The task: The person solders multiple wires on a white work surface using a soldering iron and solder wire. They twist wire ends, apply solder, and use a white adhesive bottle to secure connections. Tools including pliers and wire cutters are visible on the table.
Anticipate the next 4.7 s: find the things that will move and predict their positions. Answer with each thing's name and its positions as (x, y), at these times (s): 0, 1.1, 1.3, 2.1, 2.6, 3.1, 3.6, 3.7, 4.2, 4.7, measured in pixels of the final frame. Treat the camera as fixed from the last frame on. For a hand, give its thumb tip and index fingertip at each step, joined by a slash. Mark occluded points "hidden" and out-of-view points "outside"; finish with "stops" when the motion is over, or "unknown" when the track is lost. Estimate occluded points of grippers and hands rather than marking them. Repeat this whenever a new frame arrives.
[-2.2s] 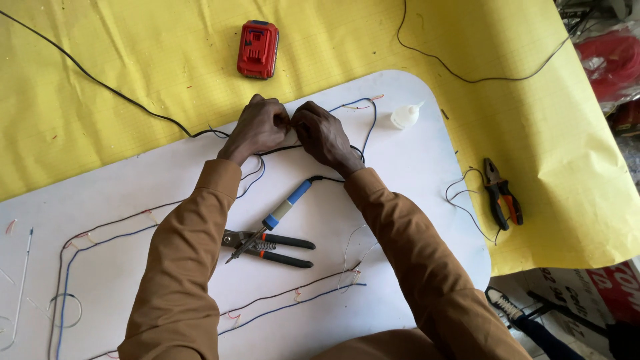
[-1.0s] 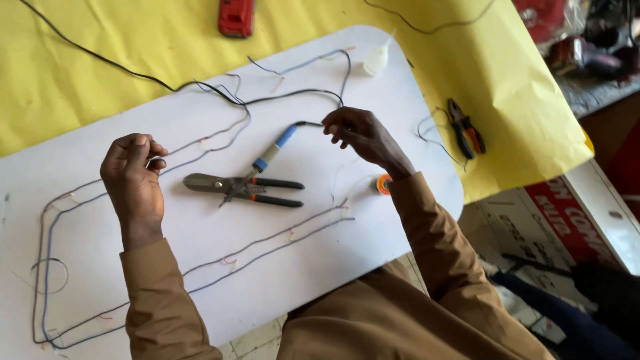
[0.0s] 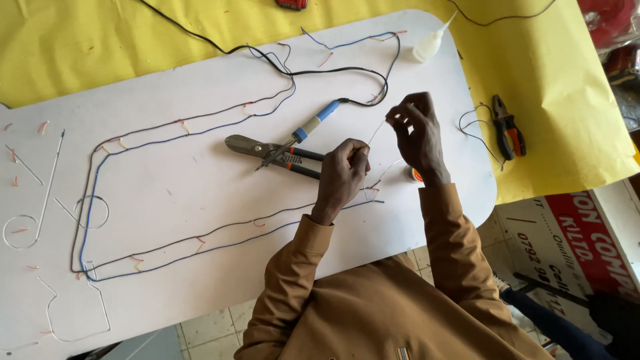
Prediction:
blue-handled soldering iron: (301, 133) (353, 73) (377, 59) (396, 52) (386, 50) (375, 51) stops
thin silver solder wire: (371, 141) (362, 212) (360, 210) (354, 120) stops
left hand: (365, 149)/(369, 154) (348, 167)/(346, 156) (339, 160)/(343, 156) (311, 63)/(313, 68) (322, 50)/(324, 47) stops
right hand: (387, 115)/(388, 113) (371, 65)/(382, 57) (400, 53)/(413, 45) (415, 48)/(418, 53) (400, 34)/(406, 42) (388, 38)/(396, 43) stops

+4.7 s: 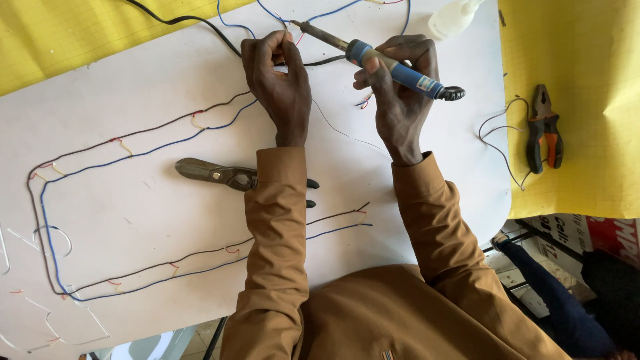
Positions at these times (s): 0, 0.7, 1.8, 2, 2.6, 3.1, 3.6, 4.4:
blue-handled soldering iron: (360, 53) (363, 53) (361, 51) (364, 51) (379, 52) (255, 145) (229, 192) (227, 191)
thin silver solder wire: (333, 128) (334, 129) (334, 128) (334, 128) (318, 142) (334, 263) (337, 270) (322, 265)
left hand: (285, 40)/(288, 35) (286, 40)/(290, 33) (287, 38)/(291, 31) (287, 38)/(291, 31) (268, 83)/(254, 71) (316, 208)/(319, 205) (335, 214)/(338, 208) (294, 198)/(306, 185)
right hand: (373, 59)/(387, 57) (376, 59)/(391, 59) (375, 58)/(390, 58) (378, 57)/(391, 52) (413, 41)/(414, 46) (293, 94)/(289, 93) (256, 133)/(268, 150) (318, 155)/(314, 144)

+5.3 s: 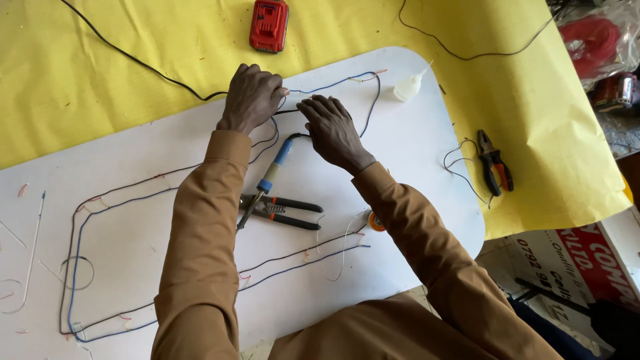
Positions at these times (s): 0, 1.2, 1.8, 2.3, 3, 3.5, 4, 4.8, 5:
white adhesive bottle: (408, 87) (408, 87) (408, 87) (369, 100) (320, 111) (318, 110) (326, 108) (319, 111) (319, 110)
left hand: (286, 88)/(275, 94) (259, 110)/(277, 105) (262, 112)/(277, 109) (253, 110)/(275, 100) (256, 109)/(274, 104) stops
right hand: (309, 126)/(298, 105) (324, 102)/(311, 95) (406, 98)/(426, 90) (357, 106)/(363, 79) (304, 114)/(316, 102) (303, 111)/(315, 101) (312, 110)/(326, 99) (306, 113)/(320, 104) (307, 112)/(321, 104)

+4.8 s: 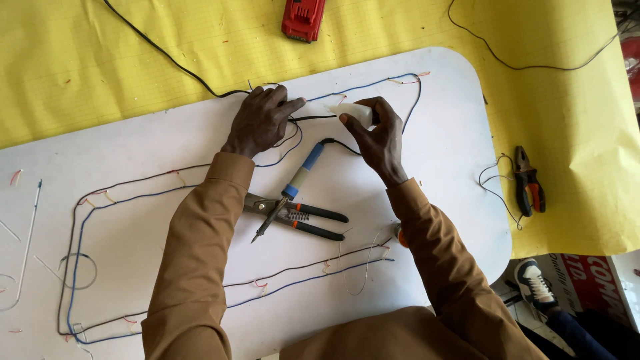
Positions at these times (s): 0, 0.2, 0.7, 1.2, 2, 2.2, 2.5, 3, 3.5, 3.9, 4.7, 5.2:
white adhesive bottle: (355, 114) (355, 113) (364, 98) (328, 86) (325, 90) (325, 89) (324, 88) (324, 85) (414, 96) (410, 103) stops
right hand: (343, 116)/(357, 106) (343, 115)/(358, 106) (354, 102)/(375, 73) (324, 93)/(331, 70) (321, 94)/(324, 73) (321, 94)/(325, 74) (322, 94)/(325, 74) (322, 93)/(326, 73) (409, 102)/(423, 86) (458, 144)/(452, 143) (386, 156)/(381, 147) (389, 156)/(384, 150)

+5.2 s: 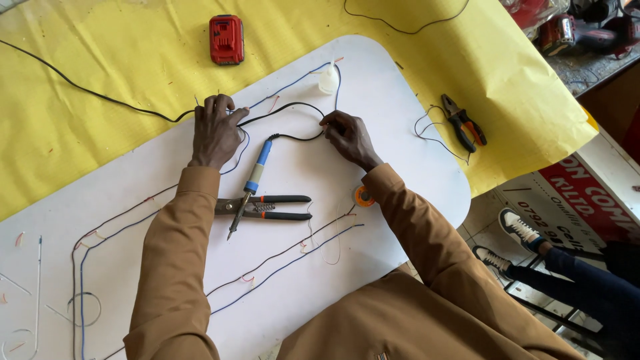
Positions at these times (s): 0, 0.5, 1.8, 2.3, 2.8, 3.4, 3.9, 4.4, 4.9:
left hand: (233, 119)/(246, 113) (233, 123)/(245, 113) (241, 120)/(247, 107) (236, 124)/(247, 112) (235, 120)/(245, 118) (244, 127)/(252, 109) (243, 138)/(246, 120) (228, 135)/(233, 107) (220, 133)/(223, 108)
right hand: (325, 129)/(319, 125) (325, 129)/(319, 124) (324, 126)/(321, 124) (324, 124)/(323, 125) (325, 126)/(325, 129) (313, 126)/(309, 123) (260, 116)/(241, 103) (260, 113)/(243, 100) (261, 118)/(247, 111)

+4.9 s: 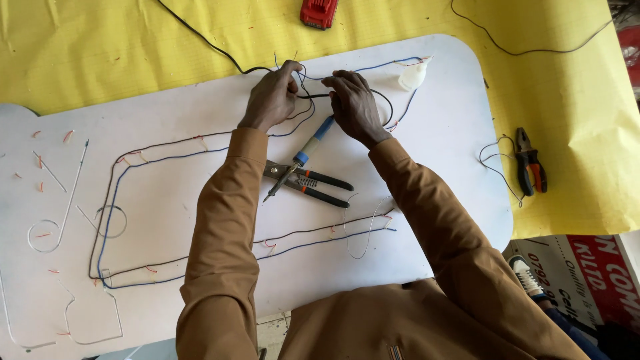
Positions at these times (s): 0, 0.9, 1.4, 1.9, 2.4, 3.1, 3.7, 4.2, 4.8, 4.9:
left hand: (287, 95)/(300, 72) (294, 89)/(293, 83) (267, 85)/(261, 83) (289, 114)/(292, 101) (300, 117)/(299, 113) (297, 127)/(294, 105) (368, 147)/(372, 143) (388, 157)/(381, 137) (398, 155)/(400, 132) (399, 154)/(400, 131)
right hand: (334, 94)/(323, 82) (366, 71)/(358, 60) (358, 83)/(347, 75) (334, 132)/(319, 126) (338, 157)/(324, 140) (407, 179)/(400, 159) (423, 162)/(419, 152) (391, 134)/(393, 125) (404, 135)/(401, 133) (405, 136)/(402, 135)

